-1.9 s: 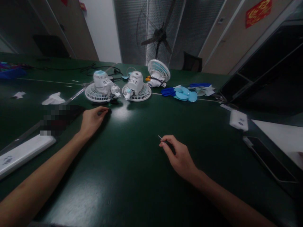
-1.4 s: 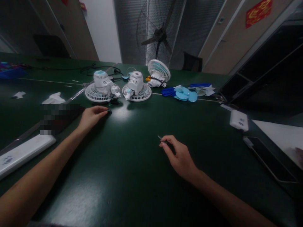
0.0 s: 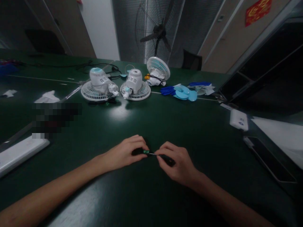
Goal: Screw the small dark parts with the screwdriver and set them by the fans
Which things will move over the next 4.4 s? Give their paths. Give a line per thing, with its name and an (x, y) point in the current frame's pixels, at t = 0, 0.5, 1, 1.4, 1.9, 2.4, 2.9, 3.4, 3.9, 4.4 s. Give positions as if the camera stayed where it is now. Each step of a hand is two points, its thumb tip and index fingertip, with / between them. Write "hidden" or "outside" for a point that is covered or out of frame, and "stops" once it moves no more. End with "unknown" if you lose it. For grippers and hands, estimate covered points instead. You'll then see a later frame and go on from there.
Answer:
small screwdriver: (161, 156) (161, 157) (169, 144) stops
small dark part with green insert: (146, 153) (145, 153) (154, 163) (119, 119) (105, 115) (105, 115) (105, 115) (106, 115) stops
left hand: (146, 157)/(150, 154) (146, 158)/(149, 155) (148, 172)/(156, 170) (120, 124)/(122, 118) (101, 112)/(102, 107) (99, 113)/(99, 113) (102, 112)/(100, 110) (105, 113)/(105, 110) stops
right hand: (159, 158)/(155, 157) (159, 158)/(154, 158) (168, 144)/(164, 144) (167, 145)/(163, 145) stops

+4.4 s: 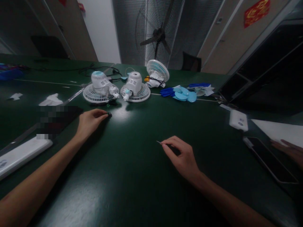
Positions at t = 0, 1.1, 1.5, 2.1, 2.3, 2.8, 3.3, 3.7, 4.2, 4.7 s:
small screwdriver: (167, 146) (166, 146) (165, 147) (161, 156) (160, 157) (159, 151) (162, 149) (159, 156) (156, 159) (155, 155)
small dark part with green insert: (109, 115) (120, 119) (123, 124) (144, 152) (145, 153) (147, 155) (144, 147) (145, 153) stops
left hand: (108, 116)/(107, 113) (120, 120)/(121, 119) (124, 124)/(122, 124) (143, 154)/(150, 144) (144, 157)/(151, 146) (145, 160)/(154, 146) (143, 152)/(145, 149) (143, 155)/(147, 152) (143, 156)/(147, 153) (145, 159)/(148, 154)
right hand: (165, 146)/(161, 146) (164, 146)/(160, 146) (163, 147)/(159, 147) (158, 157)/(154, 154) (158, 158)/(153, 156) (157, 153)/(152, 149) (161, 150)/(156, 147) (157, 157)/(151, 154) (156, 160)/(149, 156) (155, 156)/(149, 152)

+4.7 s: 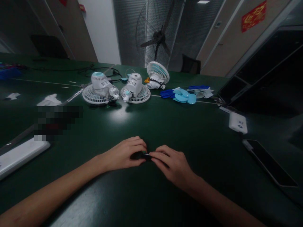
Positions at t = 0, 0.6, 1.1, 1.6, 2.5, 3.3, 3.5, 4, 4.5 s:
small screwdriver: (156, 158) (161, 153) (156, 160) (161, 157) (162, 156) (162, 157) (161, 156) (161, 157) (160, 158)
small dark part with green insert: (146, 156) (145, 157) (146, 158) (130, 133) (107, 117) (108, 118) (108, 118) (115, 123) (144, 154)
left hand: (145, 162)/(148, 157) (144, 163)/(147, 154) (145, 163)/(146, 158) (127, 134)/(130, 133) (103, 118)/(100, 115) (108, 117)/(107, 116) (108, 117)/(106, 117) (115, 124)/(114, 122) (141, 160)/(148, 151)
right hand: (155, 159)/(149, 155) (160, 155)/(154, 152) (155, 161)/(149, 158) (159, 157)/(153, 152) stops

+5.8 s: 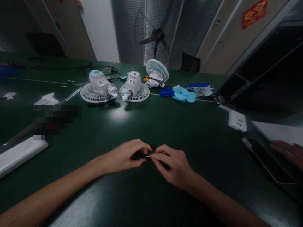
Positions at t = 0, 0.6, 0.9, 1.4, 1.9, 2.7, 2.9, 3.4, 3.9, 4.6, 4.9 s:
small dark part with green insert: (146, 156) (120, 122) (106, 114) (106, 116) (106, 116) (107, 116) (107, 116) (121, 124) (144, 153) (145, 156) (145, 156)
left hand: (145, 162)/(152, 152) (119, 126)/(124, 121) (107, 117)/(109, 112) (100, 126)/(103, 122) (104, 123)/(101, 121) (108, 113)/(106, 111) (108, 114)/(106, 112) (121, 126)/(122, 119) (143, 157)/(151, 147) (145, 162)/(154, 149) (144, 160)/(152, 153)

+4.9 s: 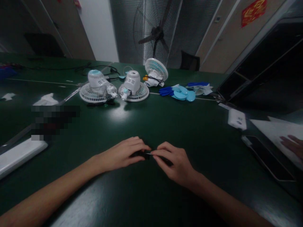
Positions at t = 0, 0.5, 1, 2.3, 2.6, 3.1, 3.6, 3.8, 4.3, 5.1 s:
small dark part with green insert: (145, 155) (103, 115) (98, 116) (99, 116) (99, 116) (139, 146) (145, 154) (146, 155) (145, 154) (143, 154)
left hand: (144, 160)/(151, 152) (106, 117)/(108, 114) (94, 120)/(92, 118) (99, 116)/(97, 115) (100, 117)/(97, 114) (137, 147)/(140, 145) (144, 158)/(147, 155) stops

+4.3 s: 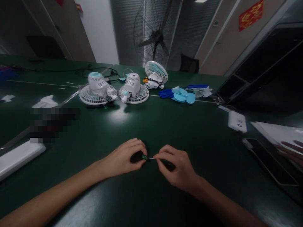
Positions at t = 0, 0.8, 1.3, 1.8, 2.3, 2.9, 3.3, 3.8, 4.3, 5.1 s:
small screwdriver: (160, 160) (156, 160) (159, 153) (161, 154) (162, 155) (162, 155) (162, 155) (162, 155) (162, 155) (159, 161)
small dark part with green insert: (145, 158) (143, 157) (144, 154) (143, 151) (103, 116) (101, 116) (101, 116) (102, 117) (102, 116) (140, 149)
left hand: (144, 163)/(148, 158) (144, 163)/(148, 159) (145, 164)/(152, 145) (141, 155)/(145, 149) (103, 119)/(103, 115) (96, 118)/(96, 117) (99, 116)/(96, 114) (101, 116)/(100, 115) (102, 116)/(99, 116) (137, 151)/(139, 149)
right hand: (160, 161)/(154, 160) (155, 161)/(149, 158) (158, 156)/(152, 151) (160, 155)/(154, 152) (161, 156)/(155, 153) (161, 156)/(154, 153) (160, 156)/(154, 153) (160, 156)/(154, 153) (161, 156)/(154, 153) (157, 161)/(151, 159)

